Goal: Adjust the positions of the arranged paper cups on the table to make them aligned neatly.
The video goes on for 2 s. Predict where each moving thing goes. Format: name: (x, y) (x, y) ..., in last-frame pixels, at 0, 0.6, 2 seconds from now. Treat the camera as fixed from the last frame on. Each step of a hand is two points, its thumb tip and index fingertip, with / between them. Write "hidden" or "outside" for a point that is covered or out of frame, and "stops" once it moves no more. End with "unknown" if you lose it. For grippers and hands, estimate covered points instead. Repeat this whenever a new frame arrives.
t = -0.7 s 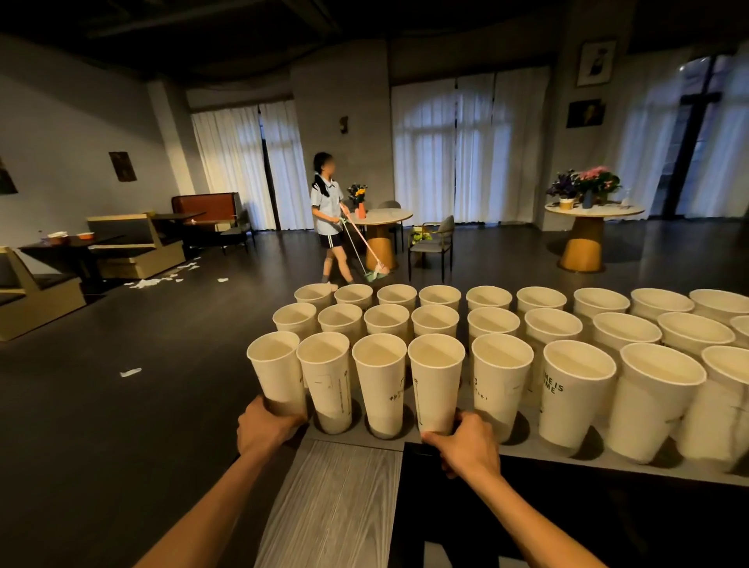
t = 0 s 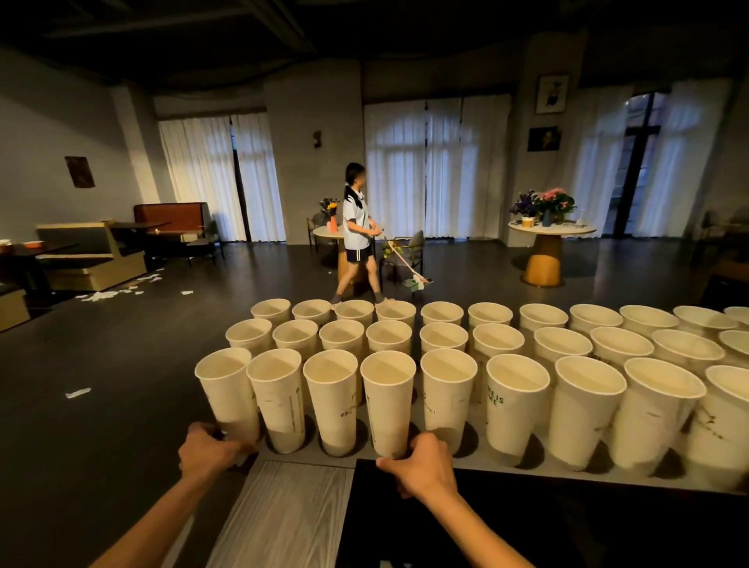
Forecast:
white paper cup: (229, 394) (258, 412) hidden
left hand: (253, 451)/(214, 435) (474, 461)/(460, 454) (523, 474)/(491, 447)
right hand: (371, 463)/(398, 452) (536, 482)/(557, 498) (567, 465)/(584, 454)

